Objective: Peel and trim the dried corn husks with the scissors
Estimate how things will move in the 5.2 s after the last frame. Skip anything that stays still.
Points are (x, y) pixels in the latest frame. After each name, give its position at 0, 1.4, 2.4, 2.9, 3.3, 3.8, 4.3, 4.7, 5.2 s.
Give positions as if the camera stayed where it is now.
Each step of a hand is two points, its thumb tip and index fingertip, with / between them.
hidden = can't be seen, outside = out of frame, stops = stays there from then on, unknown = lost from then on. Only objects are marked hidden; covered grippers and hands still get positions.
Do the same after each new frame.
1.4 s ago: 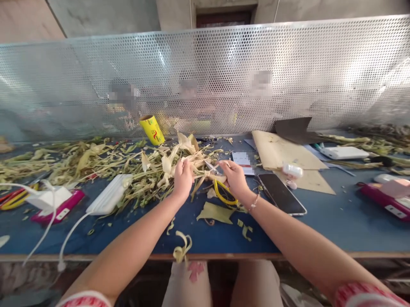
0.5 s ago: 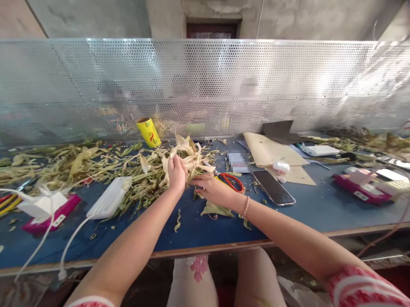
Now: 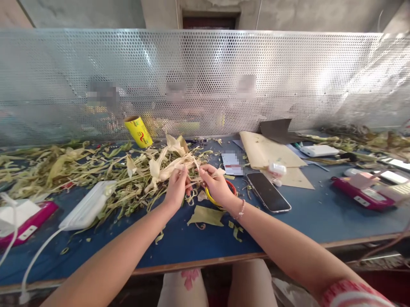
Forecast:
dried corn husk strip: (195, 165) (193, 175) (194, 175) (196, 171) (194, 170) (196, 170) (194, 171) (196, 172) (193, 171)
left hand: (186, 165)/(187, 177) (195, 180)/(195, 185) (192, 172)/(192, 180) (192, 169)/(191, 177) (189, 167)/(187, 177) (192, 168)/(190, 176) unknown
right hand: (199, 169)/(196, 173) (202, 173)/(203, 179) (198, 171)/(201, 177) (198, 169)/(203, 174) (198, 170)/(203, 175) (201, 166)/(207, 172) (199, 167)/(205, 173) (201, 164)/(208, 171) (195, 174)/(199, 175)

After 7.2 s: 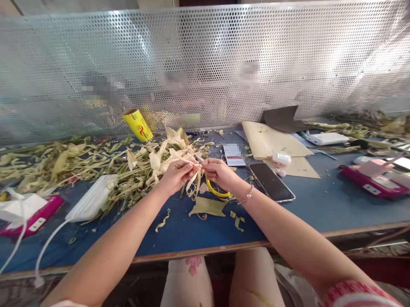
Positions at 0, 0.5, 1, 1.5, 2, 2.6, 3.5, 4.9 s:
dried corn husk strip: (195, 173) (196, 177) (205, 169) (195, 167) (193, 169) (197, 163) stops
left hand: (193, 165)/(196, 166) (194, 169)/(197, 175) (202, 170)/(194, 178) (190, 155)/(185, 166) (191, 157)/(186, 166) (197, 164)/(189, 171) (201, 170)/(193, 174) (206, 174)/(194, 174)
right hand: (202, 167)/(206, 168) (202, 168)/(205, 170) (200, 170)/(204, 170) (204, 167)/(199, 161) (197, 174)/(192, 174) (200, 168)/(198, 168) (198, 165)/(201, 168) (200, 166)/(201, 171)

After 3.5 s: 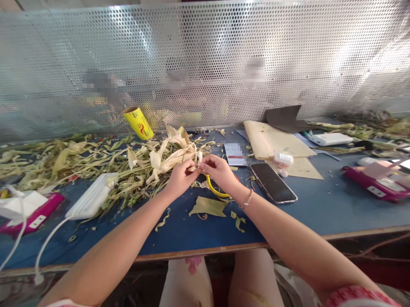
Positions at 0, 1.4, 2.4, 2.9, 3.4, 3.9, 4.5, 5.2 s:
left hand: (202, 169)/(193, 173) (207, 174)/(195, 173) (200, 165)/(194, 177) (197, 169)/(195, 177) (194, 175)/(195, 172) (197, 167)/(193, 167) (196, 164)/(192, 164) (199, 164)/(197, 168)
right hand: (199, 164)/(202, 167) (201, 165)/(202, 170) (202, 160)/(198, 161) (198, 166)/(206, 175) (198, 166)/(204, 171) (200, 162)/(204, 164) (200, 164)/(201, 164) (199, 166)/(207, 166)

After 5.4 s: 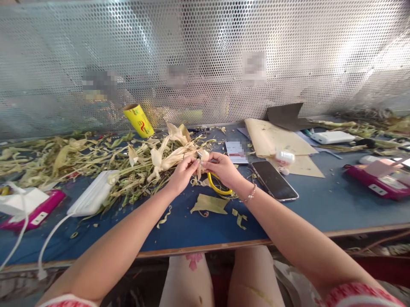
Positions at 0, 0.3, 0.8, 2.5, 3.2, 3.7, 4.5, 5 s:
left hand: (199, 161)/(197, 167) (201, 162)/(197, 167) (200, 163)/(198, 167) (191, 157)/(188, 166) (193, 156)/(189, 164) (177, 151)/(178, 158) (179, 151)/(178, 158) (186, 152)/(185, 159)
right hand: (200, 164)/(208, 164) (203, 160)/(206, 161) (201, 162)/(205, 163) (202, 158)/(203, 161) (208, 152)/(208, 156) (204, 157)/(206, 160) (210, 149)/(213, 153) (219, 143)/(222, 149)

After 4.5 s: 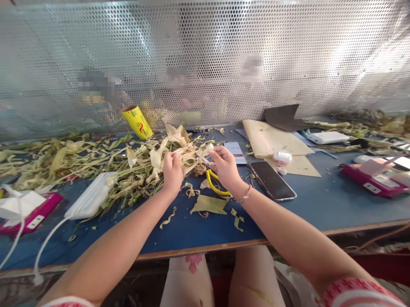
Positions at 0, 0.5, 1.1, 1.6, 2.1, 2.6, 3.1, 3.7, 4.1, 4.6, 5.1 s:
dried corn husk strip: (199, 156) (205, 158) (203, 153) (203, 157) (202, 161) (198, 164) (199, 163) (196, 163) (197, 162) (197, 161) (199, 169)
left hand: (178, 152)/(178, 159) (186, 153)/(184, 160) (179, 150)/(178, 157) (194, 155)/(193, 158) (198, 161)/(192, 160) (197, 161)/(194, 169) (196, 161)/(192, 171) (189, 157)/(187, 168) (188, 155)/(186, 166) (191, 154)/(189, 165) (198, 161)/(199, 159)
right hand: (209, 150)/(213, 154) (218, 144)/(221, 149) (215, 145)/(218, 149) (214, 148)/(215, 153) (202, 159)/(201, 161) (197, 165)/(201, 173) (200, 159)/(202, 165) (198, 164)/(200, 168) (199, 162)/(202, 167) (202, 155)/(206, 162) (207, 151)/(210, 160)

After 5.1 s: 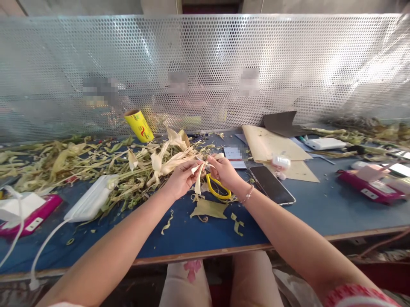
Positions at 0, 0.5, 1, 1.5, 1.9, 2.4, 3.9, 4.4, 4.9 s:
left hand: (199, 165)/(200, 163) (202, 169)/(203, 170) (200, 164)/(193, 161) (197, 164)/(200, 169) (198, 166)/(202, 166) (198, 166)/(193, 173) (205, 173)/(199, 173) (198, 168)/(193, 170) (199, 171)/(194, 172)
right hand: (207, 156)/(211, 164) (205, 158)/(212, 166) (206, 158)/(210, 162) (204, 161)/(207, 164) (205, 160)/(208, 164) (200, 167)/(204, 168) (205, 168)/(202, 169) (203, 168)/(204, 169) (203, 169)/(200, 168)

